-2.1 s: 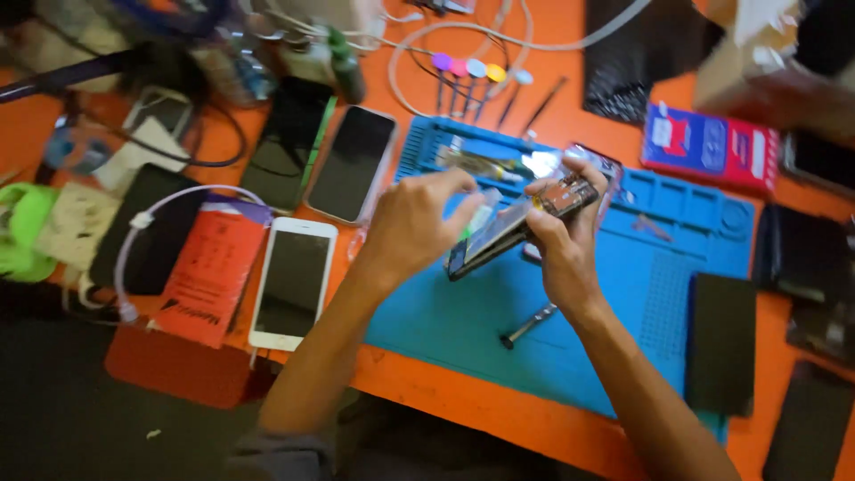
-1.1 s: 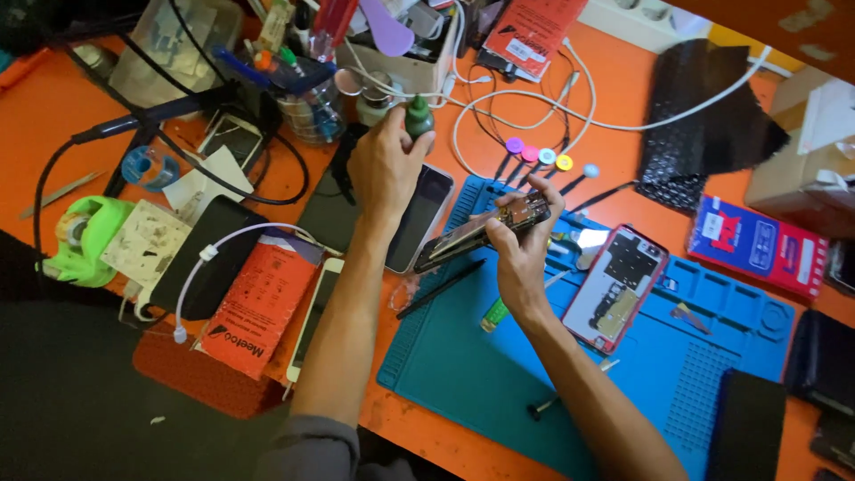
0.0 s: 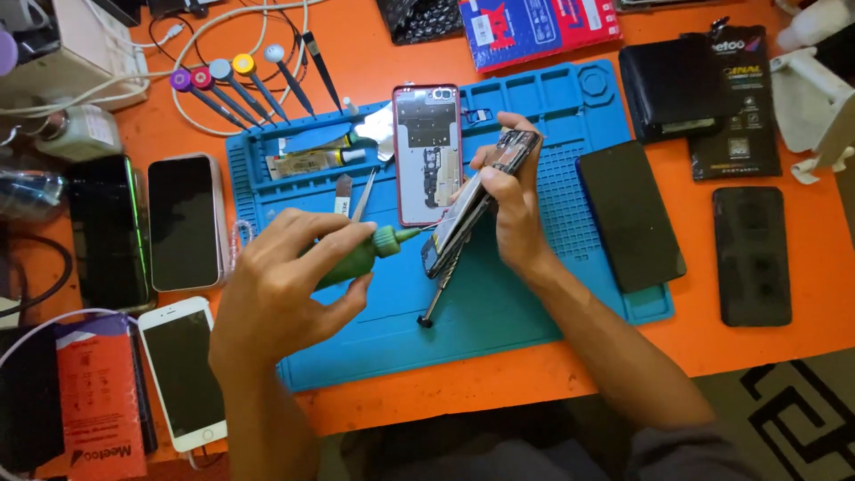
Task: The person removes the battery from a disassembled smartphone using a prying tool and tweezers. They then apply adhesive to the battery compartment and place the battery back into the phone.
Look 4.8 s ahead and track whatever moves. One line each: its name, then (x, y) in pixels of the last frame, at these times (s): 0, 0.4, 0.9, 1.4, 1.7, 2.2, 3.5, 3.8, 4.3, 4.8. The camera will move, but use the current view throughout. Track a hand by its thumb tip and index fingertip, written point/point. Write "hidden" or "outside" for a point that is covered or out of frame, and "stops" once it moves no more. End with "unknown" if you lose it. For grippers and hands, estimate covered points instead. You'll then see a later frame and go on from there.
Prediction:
green squeeze bottle: (345, 259) (353, 266) (359, 269) (353, 269) (317, 228) (109, 107) (135, 125) stops
disassembled smartphone body: (481, 203) (479, 204) (478, 203) (476, 202) (478, 204) (470, 214) (446, 234) stops
silver phone battery with yellow edges: (460, 211) (459, 212) (457, 212) (455, 212) (455, 214) (448, 224) (429, 220) stops
left hand: (365, 268)/(370, 230) (361, 278)/(380, 236) (366, 278)/(387, 238) (361, 283)/(380, 241) (331, 245)/(315, 187) (129, 110)/(66, 87) (421, 234)/(442, 195) (420, 235)/(442, 198) (423, 235)/(443, 195) (426, 233)/(441, 195)
right hand: (488, 172)/(497, 123) (486, 167)/(498, 125) (484, 168)/(495, 125) (484, 168)/(493, 125) (483, 168)/(494, 122) (478, 178)/(486, 136) (437, 209)/(438, 148) (439, 210)/(438, 148) (441, 214)/(439, 150) (440, 218)/(436, 151)

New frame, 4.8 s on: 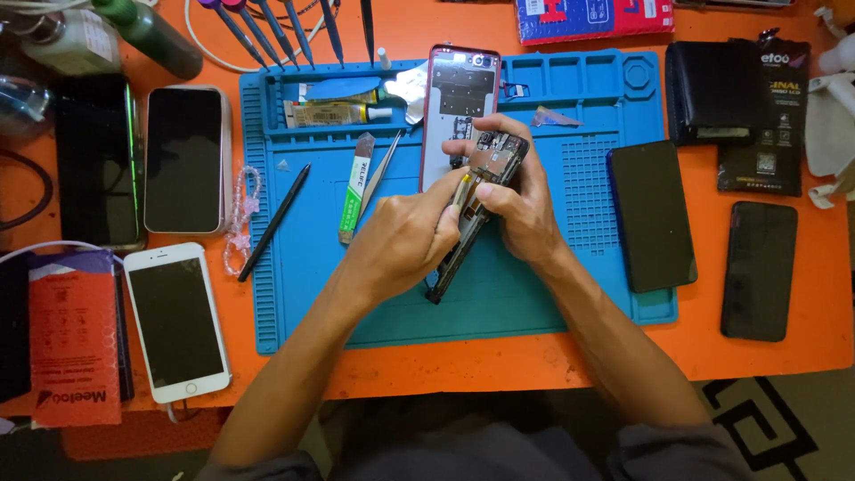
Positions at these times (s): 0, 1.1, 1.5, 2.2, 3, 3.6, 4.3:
green squeeze bottle: (155, 37) (155, 37) (155, 37) (155, 37) (128, 26) (142, 76) (384, 213)
disassembled smartphone body: (477, 211) (470, 214) (470, 214) (468, 217) (464, 196) (451, 200) (501, 194)
silver phone battery with yellow edges: (460, 199) (444, 201) (440, 206) (435, 207) (435, 197) (427, 200) (479, 190)
left hand: (456, 205)/(474, 168) (429, 194)/(462, 167) (427, 190)/(458, 165) (427, 186)/(459, 152) (185, 34)/outside (186, 81)/(119, 55) (404, 223)/(388, 176)
right hand: (477, 190)/(479, 119) (481, 188)/(480, 121) (481, 188)/(478, 121) (480, 183)/(480, 122) (467, 159)/(479, 128) (459, 169)/(472, 126) (518, 152)/(520, 91)

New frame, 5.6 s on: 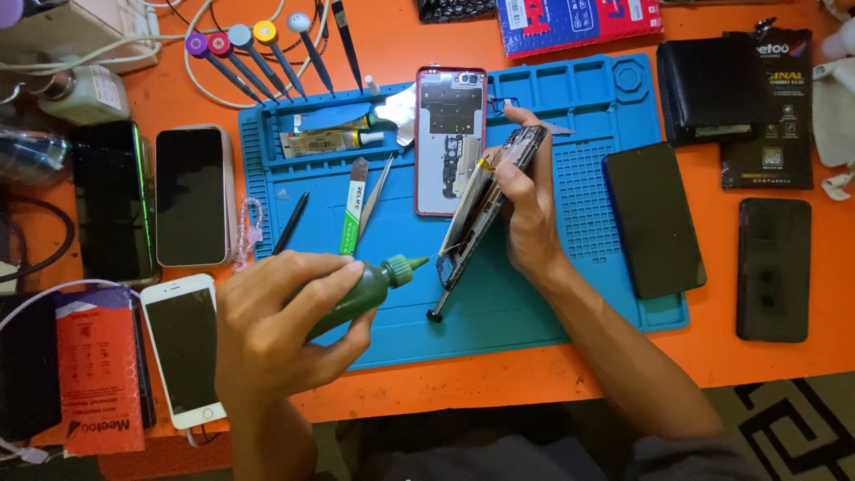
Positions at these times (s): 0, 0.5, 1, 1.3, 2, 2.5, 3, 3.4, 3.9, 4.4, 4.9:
green squeeze bottle: (347, 297) (280, 179) (171, 84) (173, 82) (165, 87) stops
disassembled smartphone body: (488, 208) (485, 210) (475, 242) (447, 247) (427, 243) (478, 227) (476, 224) (477, 223) (478, 224) (527, 215) (487, 227)
silver phone battery with yellow edges: (466, 206) (460, 213) (456, 241) (433, 245) (415, 247) (461, 209) (447, 217) (440, 220) (436, 219) (360, 191) (406, 190)
left hand: (369, 293)/(361, 275) (297, 210)/(249, 152) (192, 90)/(125, 68) (189, 90)/(119, 66) (157, 96)/(58, 68) (476, 230)/(451, 183) (443, 220)/(426, 240) (436, 211)/(425, 240) (428, 207)/(422, 238) (360, 171)/(366, 189) (381, 185)/(390, 182)
right hand: (504, 163)/(507, 114) (493, 166)/(506, 125) (482, 188)/(472, 147) (453, 202)/(456, 154) (433, 217)/(445, 152) (487, 184)/(496, 111) (477, 199)/(488, 115) (478, 202)/(469, 130) (483, 198)/(452, 161) (559, 170)/(531, 96) (506, 169)/(488, 126)

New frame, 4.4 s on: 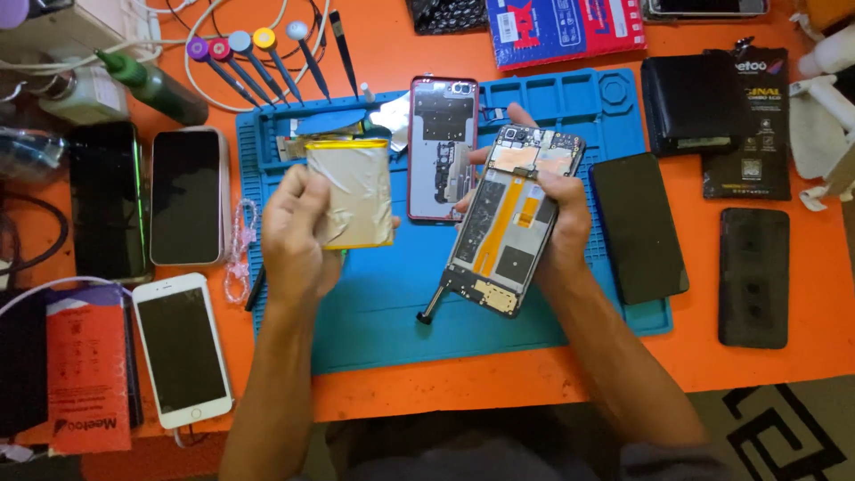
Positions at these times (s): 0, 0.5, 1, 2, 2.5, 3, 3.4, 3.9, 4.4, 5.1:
disassembled smartphone body: (513, 220) (474, 232) (456, 232) (459, 267) stops
silver phone battery with yellow edges: (351, 194) (397, 194) (391, 197) (444, 224) (531, 279) (526, 279) (521, 278) (540, 250) (529, 244) (522, 231)
left hand: (351, 174)/(357, 192) (372, 189)/(381, 186) (386, 213)/(379, 185) (438, 248)/(443, 214) (535, 312)/(536, 296) (505, 300)/(508, 257) (510, 302)/(498, 256) (521, 265)/(522, 248) (509, 268)/(505, 223) (506, 260)/(510, 217)
right hand: (543, 178)/(518, 107) (494, 177)/(477, 135) (460, 193)/(465, 150) (460, 218)/(464, 145) (554, 309)/(542, 269) (539, 301)/(532, 261) (536, 306)/(535, 256) (549, 272)/(550, 233) (540, 268)/(545, 221) (539, 252)/(540, 226)

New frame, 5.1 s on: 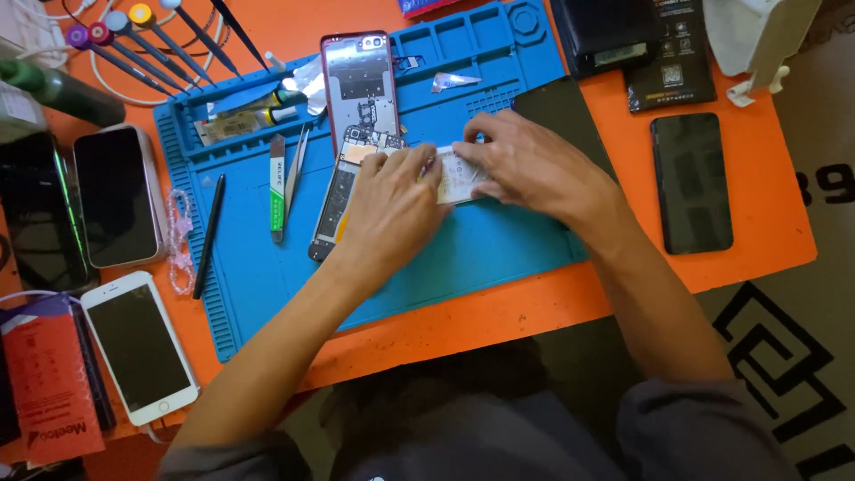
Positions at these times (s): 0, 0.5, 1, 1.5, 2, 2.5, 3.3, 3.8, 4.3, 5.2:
silver phone battery with yellow edges: (454, 175) (462, 176) (463, 177) (466, 181) (462, 166) (460, 140) (457, 139) (463, 158) (459, 147) (430, 132)
left hand: (446, 208)/(440, 163) (445, 192)/(441, 160) (442, 206)/(437, 158) (446, 178)/(443, 192) (430, 171)/(435, 182) (414, 155)/(432, 148) (454, 166)/(437, 117) (457, 179)/(447, 156) (422, 160)/(432, 172) (405, 153)/(413, 170)
right hand: (472, 192)/(469, 165) (474, 199)/(466, 165) (474, 205)/(465, 144) (487, 178)/(493, 185) (483, 159)/(474, 168) (478, 157)/(466, 157) (484, 165)/(457, 92) (492, 155)/(476, 163) (484, 156)/(484, 159) (467, 65)/(457, 80)

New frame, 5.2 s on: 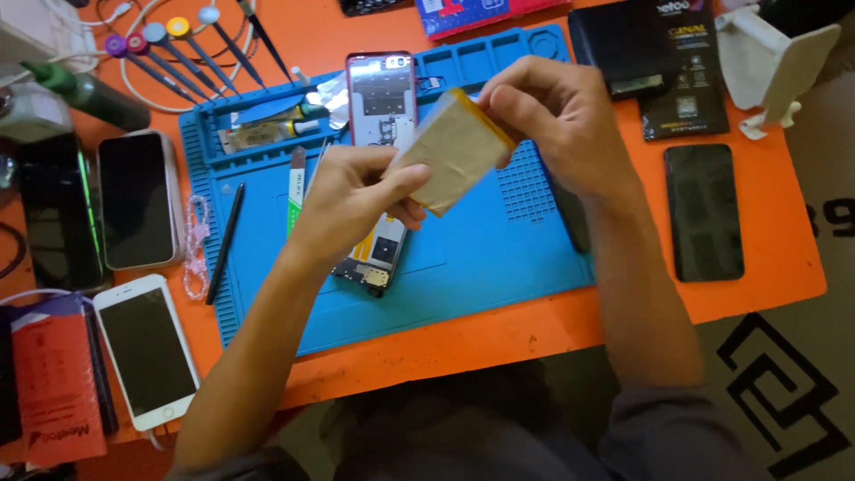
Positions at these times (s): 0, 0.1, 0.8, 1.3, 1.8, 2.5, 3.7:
silver phone battery with yellow edges: (452, 152) (417, 147) (393, 209) (396, 223) (416, 198) (398, 185) (383, 167)
left hand: (426, 171)/(432, 188) (408, 176)/(416, 159) (387, 174)/(394, 187) (379, 177)/(377, 203) (428, 214)/(418, 189) (411, 196)/(397, 188) (363, 175)/(359, 158)
right hand: (494, 90)/(481, 103) (459, 112)/(443, 113) (406, 186)/(413, 205) (404, 180)/(410, 200) (415, 153)/(428, 175) (395, 166)/(405, 196) (407, 159)/(386, 139)

